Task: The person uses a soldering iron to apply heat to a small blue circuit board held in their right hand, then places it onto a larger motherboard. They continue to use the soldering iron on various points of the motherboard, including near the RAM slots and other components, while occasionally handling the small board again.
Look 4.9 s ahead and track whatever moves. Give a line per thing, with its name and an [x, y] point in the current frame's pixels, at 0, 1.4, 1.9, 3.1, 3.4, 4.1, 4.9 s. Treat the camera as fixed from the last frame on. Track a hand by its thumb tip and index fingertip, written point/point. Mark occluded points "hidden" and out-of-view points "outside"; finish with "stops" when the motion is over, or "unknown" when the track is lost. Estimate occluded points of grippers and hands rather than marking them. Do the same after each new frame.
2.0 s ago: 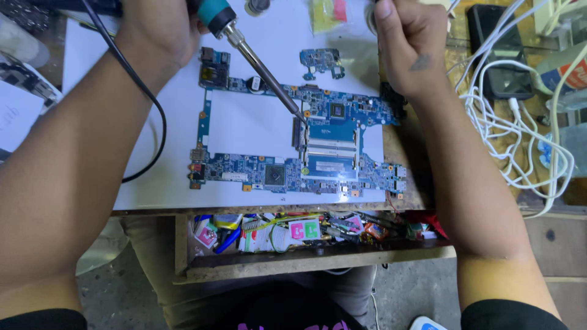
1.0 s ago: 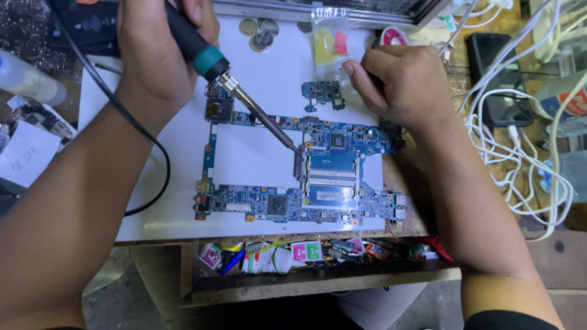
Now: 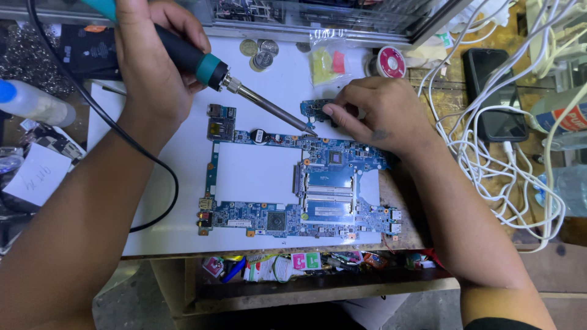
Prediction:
teal and black soldering iron: [200, 62] [201, 60] [196, 77] [223, 123] [222, 124] [219, 122] [217, 99]
small blue circuit board: [320, 110] [308, 99] stops
left hand: outside/[186, 53] outside/[186, 55] [118, 19]/[179, 73] [227, 141]/[227, 102] [232, 141]/[226, 103] [221, 102]/[215, 106] [206, 57]/[209, 80]
right hand: [328, 111]/[343, 109] [327, 130]/[316, 116] [336, 134]/[322, 125] [337, 137]/[320, 126] [336, 137]/[319, 125] stops

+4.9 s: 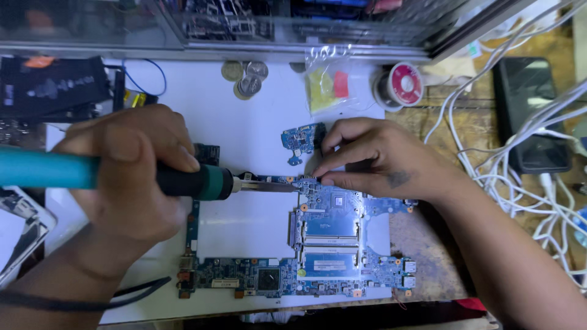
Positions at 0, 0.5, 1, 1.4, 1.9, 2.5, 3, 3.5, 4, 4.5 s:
teal and black soldering iron: [174, 181] [165, 164] [159, 163] [165, 153] [158, 152] [159, 160] [158, 161] [161, 166] [159, 170] [154, 168]
left hand: [153, 137]/[167, 151] [137, 110]/[176, 157] [150, 115]/[180, 153] [172, 107]/[169, 136] [134, 89]/[152, 134] [148, 96]/[157, 142] [150, 98]/[158, 144] [149, 103]/[160, 149] [151, 109]/[159, 154] [142, 108]/[153, 152]

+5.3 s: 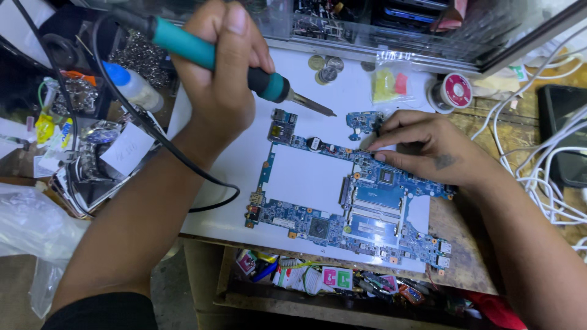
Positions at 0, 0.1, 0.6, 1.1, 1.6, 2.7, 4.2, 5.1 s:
teal and black soldering iron: [240, 73] [245, 83] [239, 73] [284, 30] [214, 71] [212, 76] [250, 109] [265, 131]
large blue laptop motherboard: [356, 195] [356, 195] [356, 195] [356, 195] [356, 195] [388, 218] [361, 220] [358, 218]
left hand: [235, 17]/[244, 59] [240, 25]/[248, 65] [263, 27]/[245, 67] [333, 17]/[281, 62] [211, 27]/[220, 64] [197, 19]/[216, 64] [306, 89]/[272, 116] [319, 110]/[271, 129]
right hand: [382, 162]/[369, 147] [380, 163]/[368, 147] [382, 169]/[369, 155] [381, 169]/[367, 158] [399, 185]/[386, 157] [489, 199]/[472, 169] [436, 194]/[418, 185] [432, 196]/[415, 186]

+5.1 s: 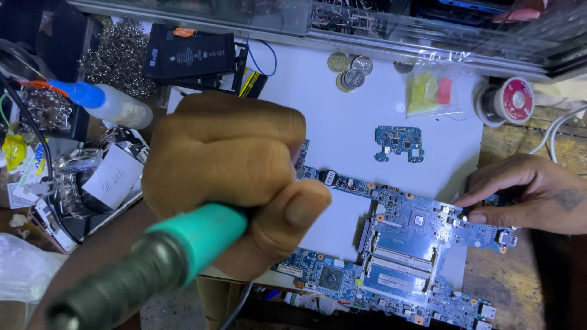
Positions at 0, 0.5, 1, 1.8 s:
teal and black soldering iron: [234, 215] [206, 173] [202, 147] [200, 141]
left hand: [325, 183]/[247, 201] [286, 129]/[218, 172] [274, 102]/[241, 143] [270, 77]/[234, 136]

